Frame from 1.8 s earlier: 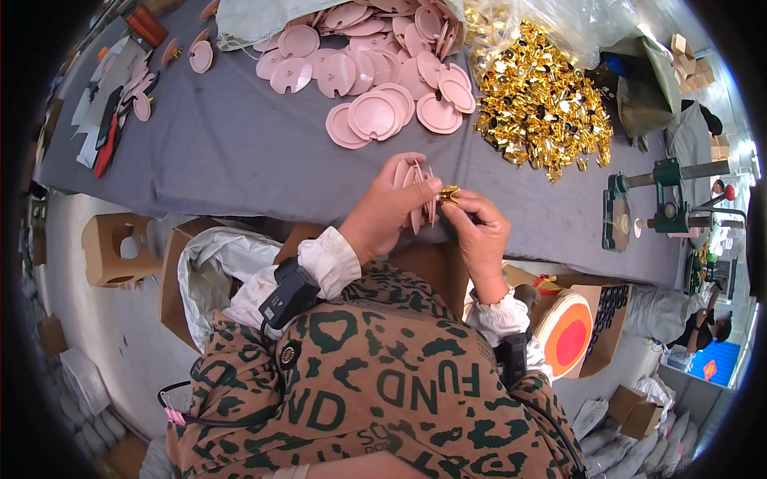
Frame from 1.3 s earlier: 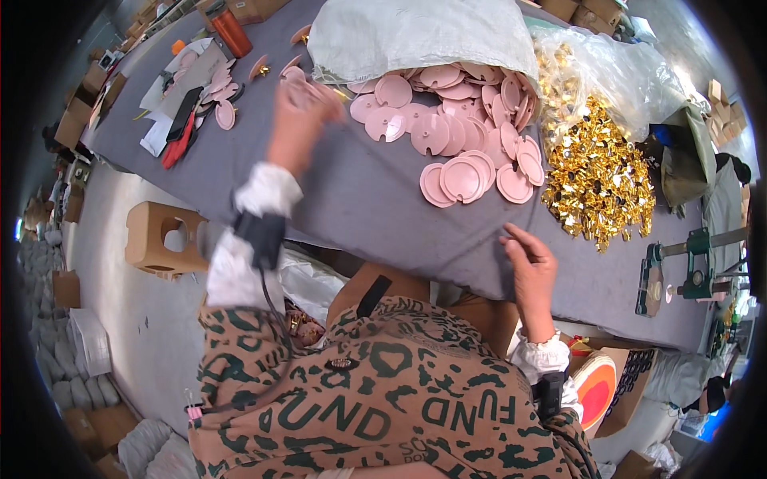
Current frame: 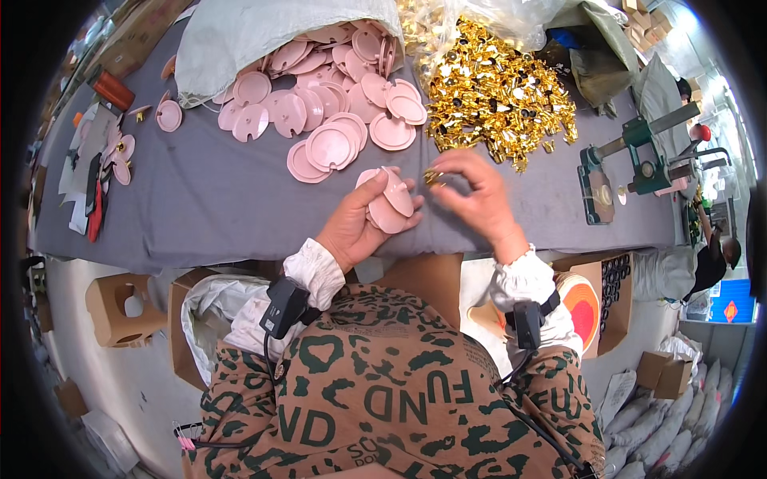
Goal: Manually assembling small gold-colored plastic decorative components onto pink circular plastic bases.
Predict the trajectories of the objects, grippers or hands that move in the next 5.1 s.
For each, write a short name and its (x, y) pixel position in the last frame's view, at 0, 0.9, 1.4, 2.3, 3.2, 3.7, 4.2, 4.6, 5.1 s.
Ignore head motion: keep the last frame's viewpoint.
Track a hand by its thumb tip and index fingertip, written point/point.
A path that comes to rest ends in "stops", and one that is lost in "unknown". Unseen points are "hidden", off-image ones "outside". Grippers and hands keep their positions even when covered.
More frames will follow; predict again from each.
stack of pink discs: (385, 201) (246, 158) (286, 178) (395, 212) (137, 122) (335, 188) (397, 212) (374, 208) (146, 119)
gold plastic knob: (433, 178) (265, 151) (155, 143) hidden hidden hidden hidden hidden hidden
pink plastic disc: (397, 193) (261, 155) (153, 157) stops
gold plastic knob: hidden hidden (463, 162) (421, 231) (162, 120) hidden hidden hidden hidden
gold plastic knob: hidden hidden hidden hidden hidden (454, 158) (412, 228) (389, 230) (166, 127)
left hand: (379, 173)/(399, 173) (269, 153)/(251, 133) (248, 150)/(278, 144) (399, 186)/(413, 190) (145, 125)/(143, 123) (301, 152)/(340, 156) (381, 169)/(416, 188) (371, 187)/(393, 194) (149, 140)/(149, 124)
right hand: (438, 187)/(440, 168) (414, 204)/(417, 173) (469, 170)/(470, 160) (420, 232)/(416, 221) (423, 194)/(420, 181) (462, 169)/(465, 157) (421, 224)/(413, 213) (398, 228)/(391, 219) (390, 196)/(386, 181)

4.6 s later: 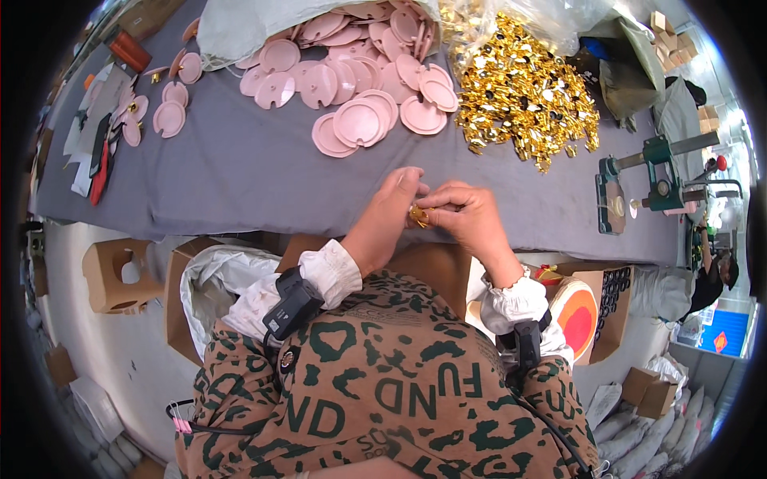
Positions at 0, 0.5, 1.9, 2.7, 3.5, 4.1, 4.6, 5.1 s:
stack of pink discs: (405, 192) (170, 75) (413, 179) (204, 88) (327, 149) (374, 127) (405, 180) (413, 184)
gold plastic knob: (418, 216) (191, 86) hidden hidden hidden hidden hidden hidden
gold plastic knob: hidden hidden (432, 193) (229, 95) hidden hidden hidden hidden
small bunch of pink discs: (356, 123) (356, 123) (356, 123) (356, 123) (384, 128) (383, 125) hidden hidden
left hand: (406, 170)/(424, 180) (171, 98)/(174, 81) (392, 158)/(431, 150) (226, 84)/(231, 77) (347, 166)/(320, 116) (389, 151)/(370, 101) (409, 182)/(413, 154) (399, 156)/(426, 162)
right hand: (427, 214)/(421, 205) (422, 182)/(420, 166) (428, 203)/(433, 182) (396, 190)/(396, 167) (391, 163)/(394, 110) (387, 165)/(405, 104) (445, 205)/(453, 177) (480, 150)/(477, 141)

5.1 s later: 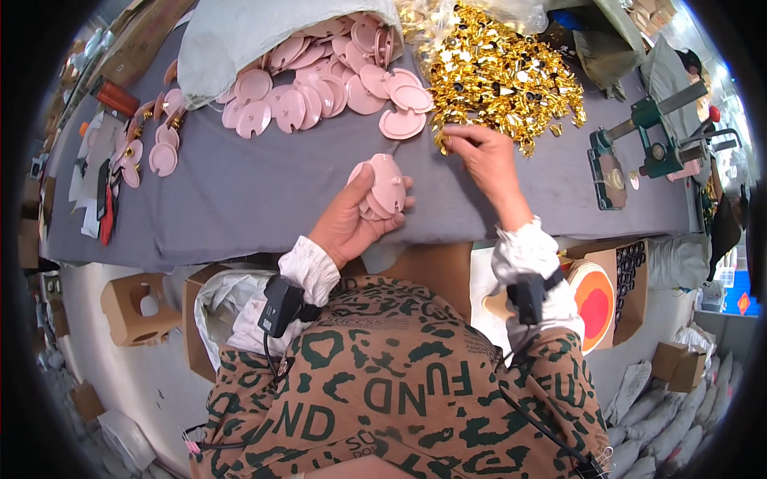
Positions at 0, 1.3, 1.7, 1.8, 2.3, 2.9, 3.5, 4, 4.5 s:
stack of pink discs: (380, 188) (374, 200) (148, 122) (138, 131) (363, 168) (393, 179) (144, 129) (277, 161) (386, 177)
gold plastic knob: (442, 141) (411, 209) (176, 139) (145, 132) hidden hidden hidden hidden hidden
gold plastic knob: hidden hidden hidden hidden (435, 129) (416, 187) (152, 113) hidden hidden
gold plastic knob: hidden hidden hidden hidden hidden (454, 137) (454, 137) (456, 135) (428, 159)
left hand: (360, 164)/(392, 164) (399, 216)/(388, 181) (164, 121)/(164, 116) (146, 118)/(151, 107) (329, 138)/(363, 140) (387, 144)/(414, 158) (160, 105)/(160, 106) (236, 135)/(282, 128) (364, 141)/(401, 151)
right hand: (446, 142)/(442, 134) (408, 211)/(400, 204) (440, 184)/(435, 171) (447, 177)/(443, 166) (435, 131)/(434, 120) (424, 185)/(413, 176) (451, 171)/(446, 159) (455, 141)/(455, 125) (439, 168)/(441, 164)

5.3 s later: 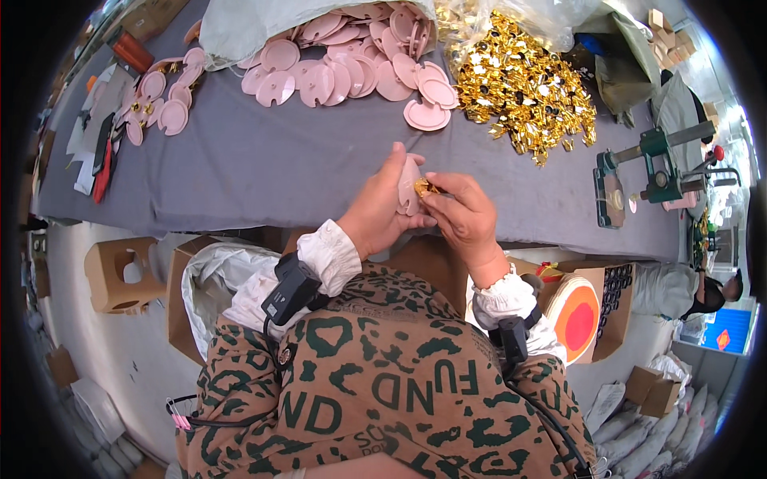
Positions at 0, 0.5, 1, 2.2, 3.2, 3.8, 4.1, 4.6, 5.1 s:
stack of pink discs: (409, 187) (408, 178) (188, 77) (358, 150) (381, 152) (392, 151) (426, 186) (348, 195) (358, 177)
gold plastic knob: (424, 187) (427, 189) (212, 75) hidden hidden hidden hidden hidden hidden
pink plastic disc: (439, 92) (439, 92) (439, 92) (439, 92) (381, 155) hidden hidden hidden hidden
pink plastic disc: (409, 71) (409, 71) (409, 71) (409, 71) (409, 71) (408, 148) (436, 188) (358, 194) (363, 175)
left hand: (396, 148)/(426, 163) (416, 167)/(422, 159) (211, 64)/(215, 59) (339, 121)/(369, 122) (359, 126)/(389, 124) (377, 136)/(393, 126) (420, 176)/(431, 159) (336, 183)/(356, 164) (334, 164)/(364, 147)
right hand: (429, 199)/(430, 194) (427, 203)/(429, 197) (435, 169)/(439, 152) (423, 108)/(426, 97) (420, 104)/(419, 92) (425, 149)/(425, 142) (470, 177)/(475, 164) (466, 131)/(483, 113) (480, 153)/(495, 141)

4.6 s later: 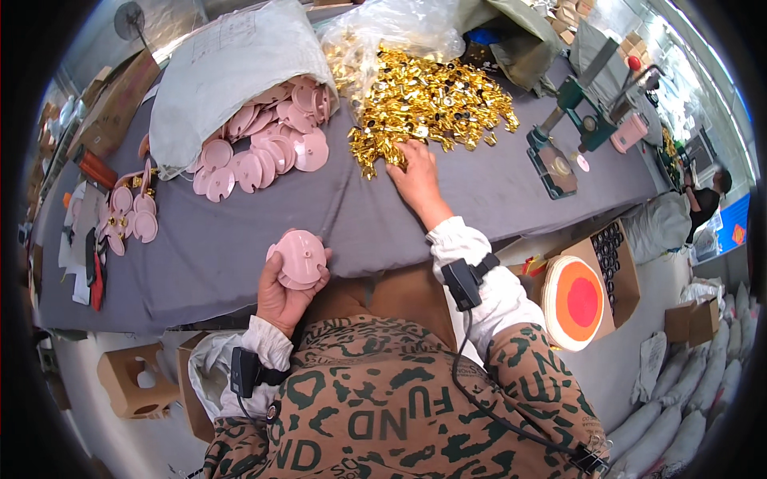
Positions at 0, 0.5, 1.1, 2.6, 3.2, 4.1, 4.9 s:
stack of pink discs: (297, 259) (301, 241) (289, 237) (260, 234) (264, 212) (281, 199) (287, 191)
pink plastic disc: (303, 255) (303, 238) (291, 235) (266, 224) (265, 210) (283, 192) (291, 184)
left hand: (281, 250)/(298, 230) (276, 235)/(301, 214) (262, 230)/(284, 212) (233, 224)/(257, 211) (240, 201)/(272, 187) (259, 187)/(284, 177) (266, 182)/(287, 172)
right hand: (391, 168)/(399, 146) (408, 182)/(417, 166) (389, 189)/(388, 162) (372, 330)/(371, 336) (468, 276)/(473, 270) (500, 283)/(478, 276) (486, 276)/(470, 274)

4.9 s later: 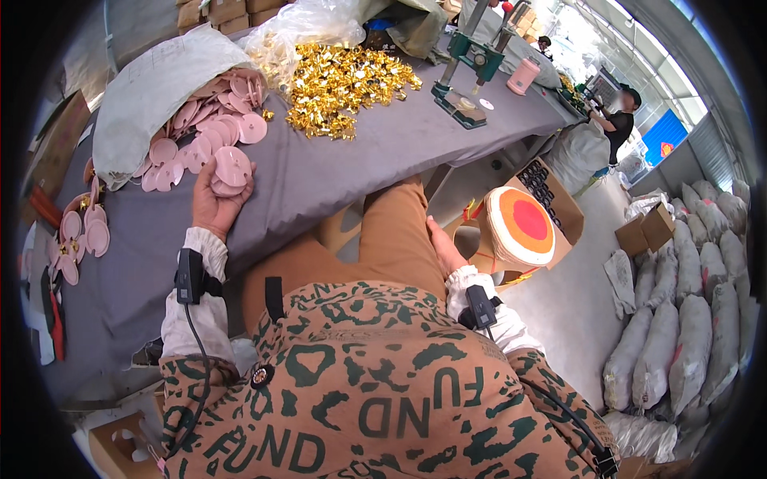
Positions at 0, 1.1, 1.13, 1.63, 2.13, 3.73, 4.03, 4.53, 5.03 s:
stack of pink discs: (230, 171) (207, 201) (208, 201) (205, 213) (218, 203) (223, 201) (228, 188) (221, 186) (249, 166)
pink plastic disc: (232, 166) (209, 199) (210, 200) (205, 213) (219, 203) (225, 202) (231, 189) (224, 186) (257, 159)
pile of gold plastic knobs: (342, 84) (342, 84) (342, 84) (342, 84) (342, 84) (331, 116) (333, 117) (328, 92) (328, 92)
gold plastic knob: (267, 115) (267, 115) (267, 115) (267, 115) (267, 115) (267, 115) (267, 115) (265, 128) (279, 126)
left hand: (211, 163)/(228, 155) (185, 190)/(208, 181) (185, 191)/(210, 183) (179, 200)/(207, 198) (192, 190)/(211, 182) (201, 193)/(215, 192) (209, 182)/(223, 176) (199, 181)/(217, 169) (235, 152)/(246, 152)
right hand: (427, 219)/(413, 227) (365, 229)/(355, 236) (363, 230)/(353, 235) (367, 262)/(358, 265) (368, 233)/(360, 234) (378, 82)/(379, 78) (362, 99)/(370, 85) (271, 134)/(265, 126) (282, 137)/(272, 123)

